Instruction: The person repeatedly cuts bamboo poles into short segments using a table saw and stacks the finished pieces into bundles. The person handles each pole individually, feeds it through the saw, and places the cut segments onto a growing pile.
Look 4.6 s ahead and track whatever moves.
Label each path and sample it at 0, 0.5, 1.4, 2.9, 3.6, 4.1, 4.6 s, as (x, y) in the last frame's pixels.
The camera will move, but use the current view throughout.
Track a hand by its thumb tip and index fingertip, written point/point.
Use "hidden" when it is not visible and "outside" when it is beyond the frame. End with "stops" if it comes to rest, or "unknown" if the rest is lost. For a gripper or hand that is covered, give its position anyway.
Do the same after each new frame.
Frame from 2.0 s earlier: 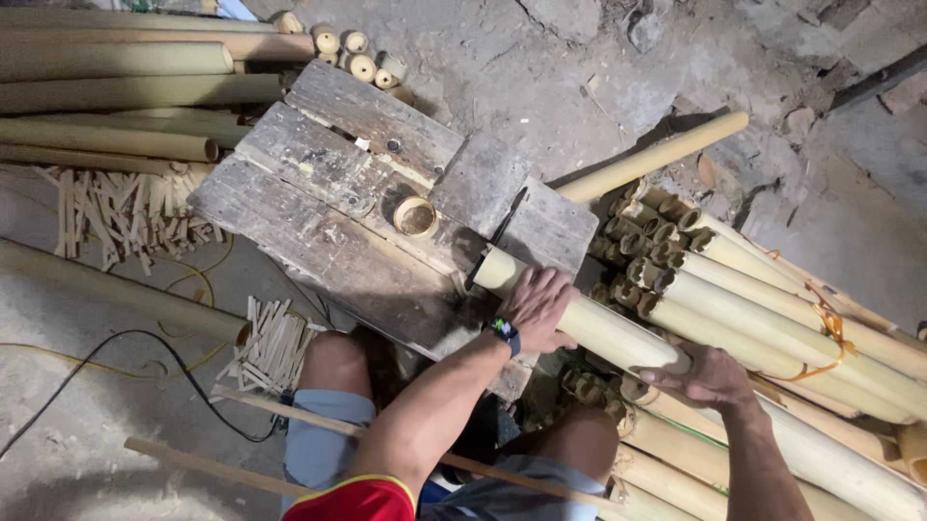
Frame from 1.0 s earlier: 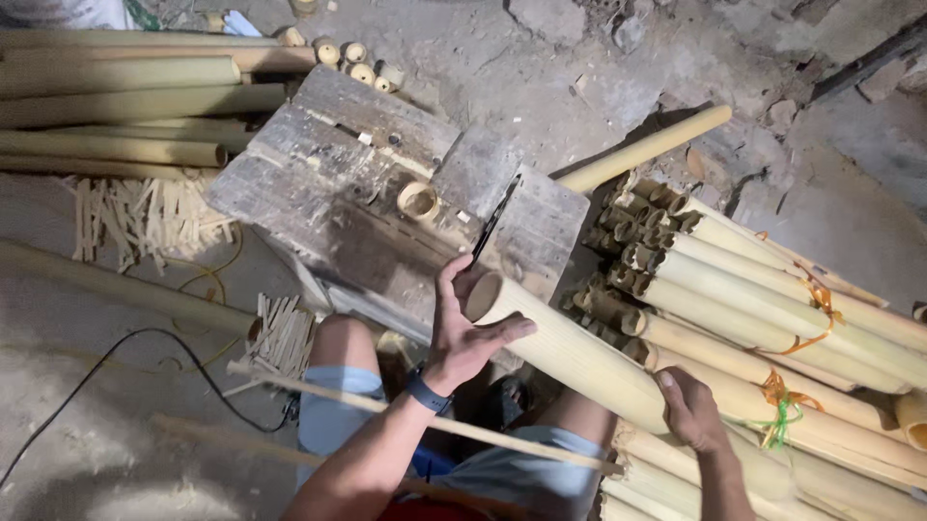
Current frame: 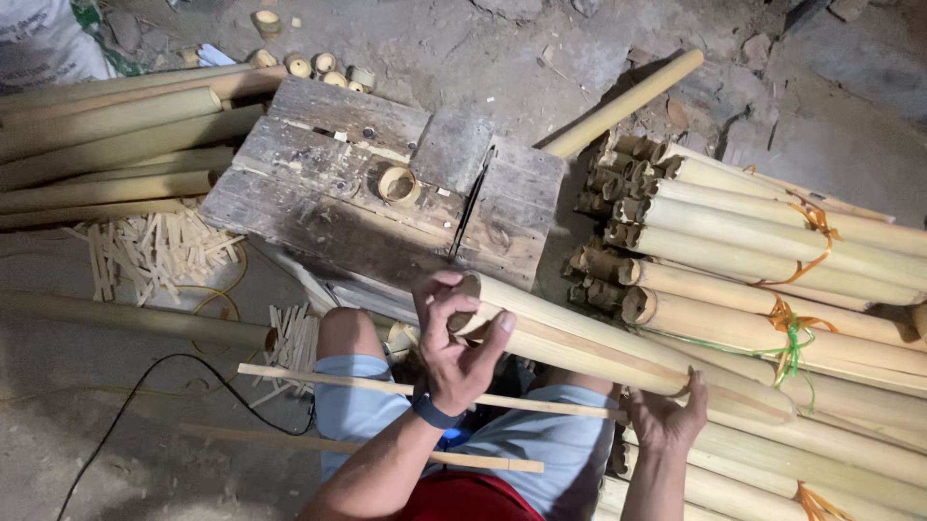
pale cream bamboo pole: (623, 355) (851, 363) (646, 323) (664, 298) (670, 289) (674, 287) (696, 304)
long thin bamboo strip: (432, 392) (428, 426) hidden hidden hidden hidden hidden
bamboo node offcut with hole: hidden hidden hidden hidden hidden (456, 223) (438, 184)
left hand: (508, 316)/(474, 300) (483, 455)/(490, 442) (521, 239)/(514, 246) (560, 295)/(564, 244) (559, 281)/(563, 230) (562, 286)/(568, 235) (541, 282)/(557, 241)
right hand: (695, 375)/(681, 370) (856, 371)/(926, 353) (622, 351)/(651, 301) (663, 334)/(687, 288) (657, 321)/(680, 280) (655, 317)/(674, 281) (667, 331)/(683, 281)

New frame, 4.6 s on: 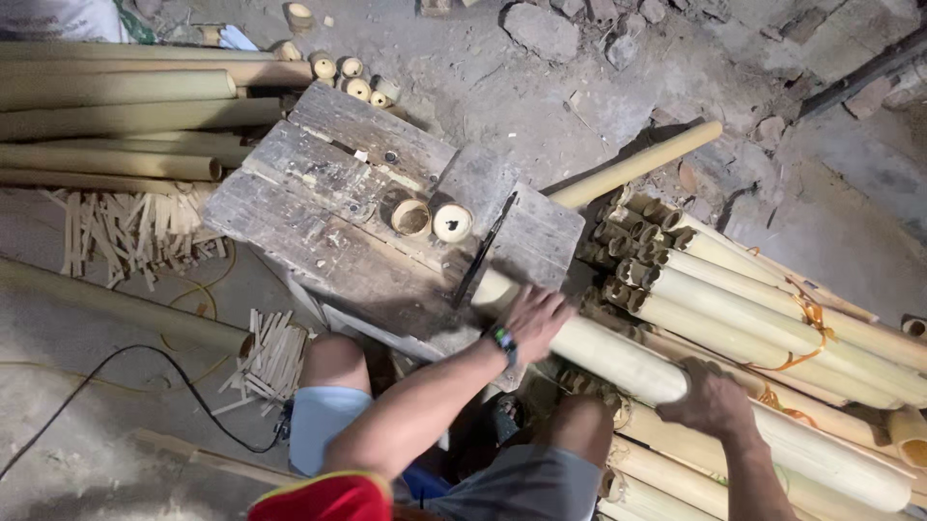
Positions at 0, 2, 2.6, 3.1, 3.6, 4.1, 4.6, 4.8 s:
tan bamboo pole: hidden hidden outside outside outside (684, 512) (635, 488) (634, 463)
thin bamboo measuring strip: hidden hidden outside outside outside (621, 496) (605, 452) (617, 447)
short hollow bamboo ring: (410, 217) hidden (360, 223) (452, 158) (533, 101) stops
bamboo node offcut with hole: (452, 223) (452, 222) (413, 277) hidden hidden hidden hidden hidden
left hand: (540, 340)/(563, 302) (455, 247)/(462, 225) (420, 291)/(420, 252) (540, 305)/(551, 258) (614, 471)/(598, 458) (501, 413)/(506, 385) (457, 384)/(457, 374) (493, 374)/(492, 353)

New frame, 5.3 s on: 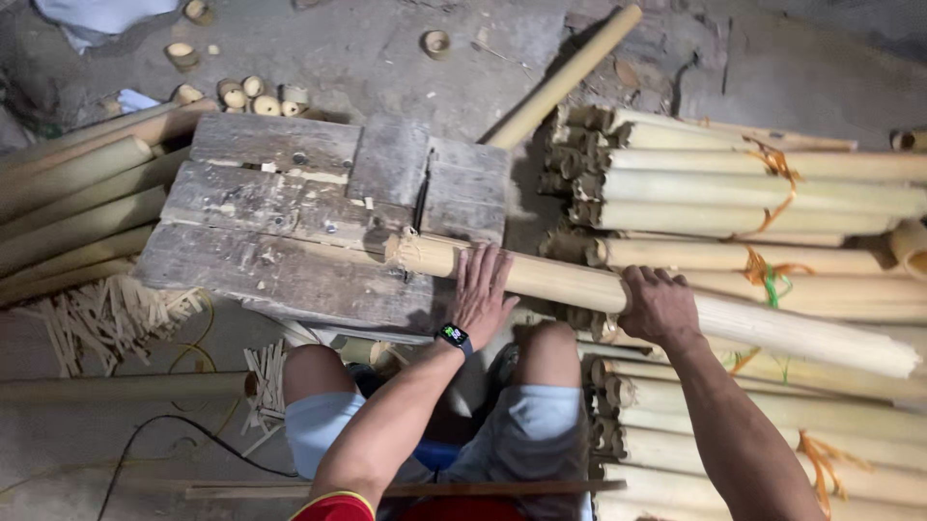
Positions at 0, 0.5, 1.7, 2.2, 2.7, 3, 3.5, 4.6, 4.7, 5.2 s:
tan bamboo pole: (652, 301) (653, 277) (645, 274) (632, 319) (592, 356) (591, 342) (569, 347) (906, 192) (514, 148) (599, 321)
short tan bamboo offcut: hidden hidden (405, 232) (374, 291) (324, 317) (182, 16) hidden hidden hidden hidden
left hand: (516, 298)/(509, 249) (504, 259)/(507, 231) (521, 275)/(515, 225) (382, 264)/(356, 263) (356, 313)/(349, 310) (337, 268)/(310, 187) (401, 312)/(362, 287) (504, 331)/(487, 252) (504, 311)/(508, 245) (505, 257)/(496, 261)
right hand: (629, 314)/(629, 278) (625, 305)/(638, 258) (622, 299)/(637, 256) (627, 348)/(635, 300) (601, 396)/(605, 338) (597, 381)/(613, 328) (600, 354)/(607, 326) (759, 335)/(771, 297) (683, 371)/(669, 315) (591, 349)/(609, 302)

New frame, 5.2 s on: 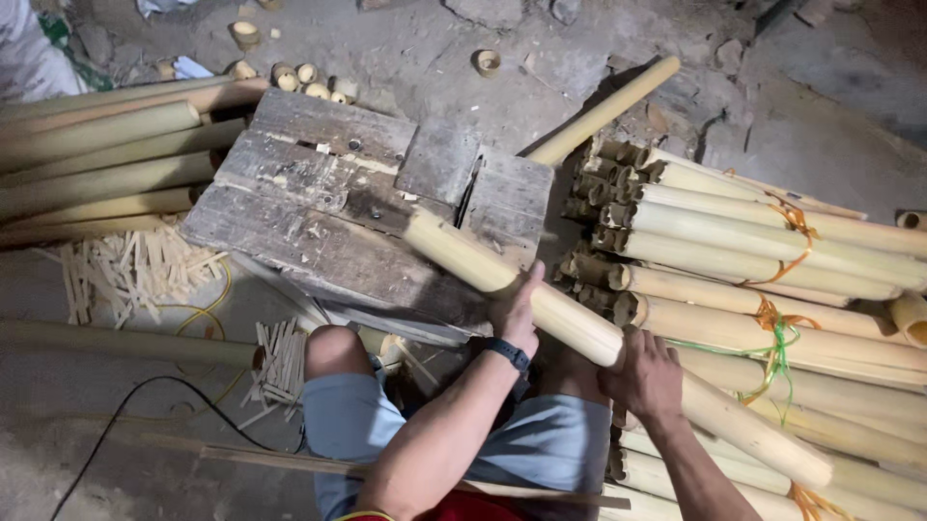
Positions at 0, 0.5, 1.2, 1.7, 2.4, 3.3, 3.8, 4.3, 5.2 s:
tan bamboo pole: (616, 347) (633, 305) (631, 291) (640, 291) (641, 284) (638, 327) (198, 172) (41, 71) hidden
thin bamboo measuring strip: hidden hidden hidden hidden hidden (649, 304) (616, 269) (682, 344) outside
left hand: (540, 274)/(527, 277) (534, 298)/(540, 254) (541, 296)/(535, 246) (553, 299)/(550, 246) (543, 294)/(546, 241) (453, 393)/(443, 341) (353, 302)/(357, 296) (440, 167)/(427, 132) (418, 500)/(434, 477)
right hand: (605, 372)/(629, 330) (630, 333)/(639, 295) (632, 327)/(644, 285) (637, 327)/(652, 289) (638, 324)/(654, 285) (649, 339)/(671, 289) (651, 334)/(678, 333) (682, 399)/(701, 414) outside

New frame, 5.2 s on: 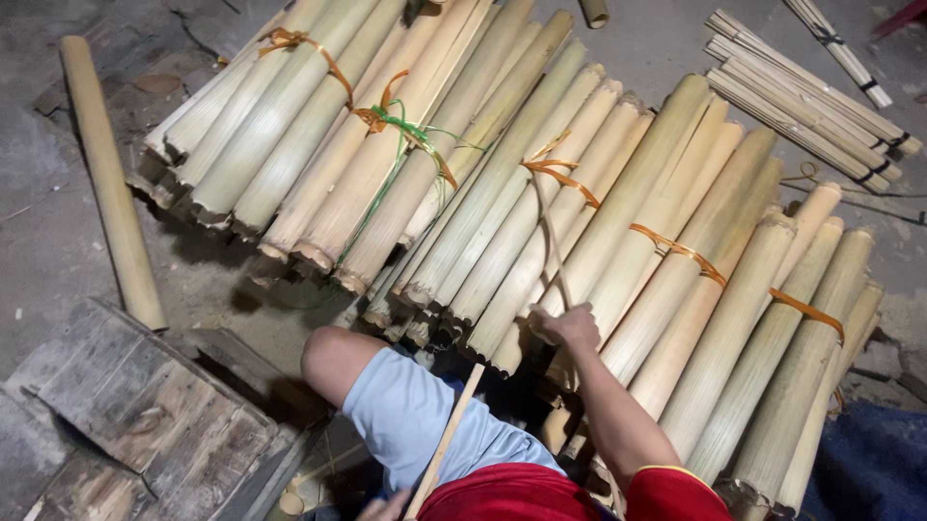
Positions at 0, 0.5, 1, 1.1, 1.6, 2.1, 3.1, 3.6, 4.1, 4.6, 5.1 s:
thick yellow-green bamboo pole: (630, 210) (558, 215) (379, 306) (381, 308) (381, 315) (377, 312) (364, 382) (370, 369) (372, 278) (323, 202) (322, 187)
thin bamboo measuring strip: (558, 275) (503, 305) (390, 320) (385, 318) (405, 327) (369, 461) (370, 501) stops
long thin bamboo strip: (442, 446) (442, 446) (442, 446) (442, 446) (442, 446) (442, 446) (386, 362) (391, 347) hidden hidden hidden
left hand: (409, 508)/(402, 477) (438, 340)/(421, 303) (241, 465)/(226, 432) (238, 472)/(228, 447) (216, 478)/(213, 444) (232, 464)/(226, 423) outside outside (105, 518)/outside (231, 336)/(150, 328) (213, 331)/(164, 302)
right hand: (534, 310)/(584, 316) (491, 332)/(503, 326) (423, 313)/(411, 289) (408, 304)/(393, 285) (427, 317)/(416, 305) outside/(360, 520) (391, 351)/(368, 346) (386, 328)/(363, 314) (389, 278)/(347, 246) (331, 221)/(278, 184) (319, 212)/(270, 166)

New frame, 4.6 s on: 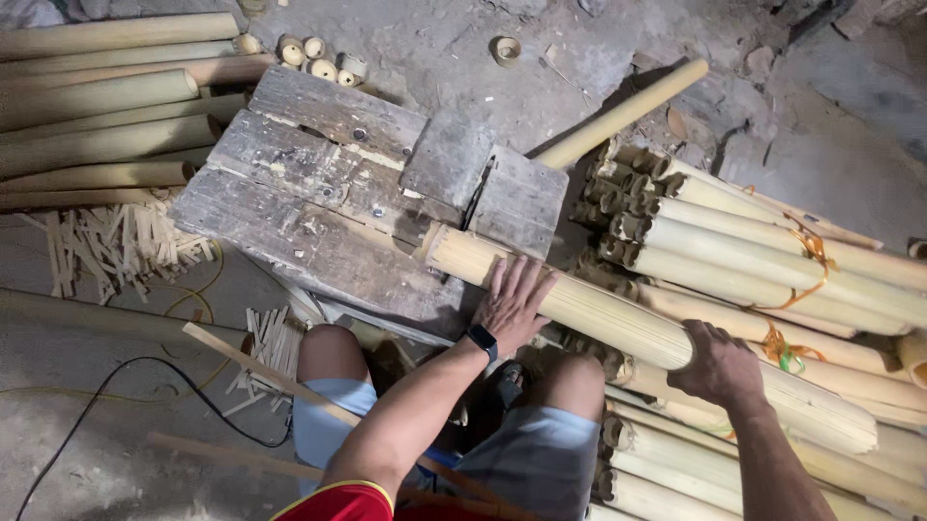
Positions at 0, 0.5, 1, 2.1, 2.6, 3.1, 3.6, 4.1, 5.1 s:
thick yellow-green bamboo pole: (652, 336) (660, 325) (658, 318) (662, 377) (612, 382) (577, 376) (583, 382) (657, 302) (626, 349)
long thin bamboo strip: hidden hidden hidden hidden hidden (568, 379) (581, 416) (640, 317) hidden
short tan bamboo offcut: hidden hidden (441, 240) (432, 230) (306, 47) hidden hidden hidden hidden
left hand: (546, 322)/(552, 272) (543, 302)/(560, 261) (550, 304)/(559, 259) (431, 222)/(403, 192) (422, 272)/(414, 239) (408, 283)/(387, 256) (406, 294)/(390, 279) (468, 295)/(447, 258) (543, 319)/(531, 312)
right hand: (670, 379)/(688, 323) (675, 366)/(702, 313) (676, 360)/(698, 308) (674, 418)/(694, 365) (623, 421)/(655, 372) (623, 391)/(624, 366) (562, 405)/(545, 383) (699, 347)/(689, 313) (613, 372)/(636, 317)

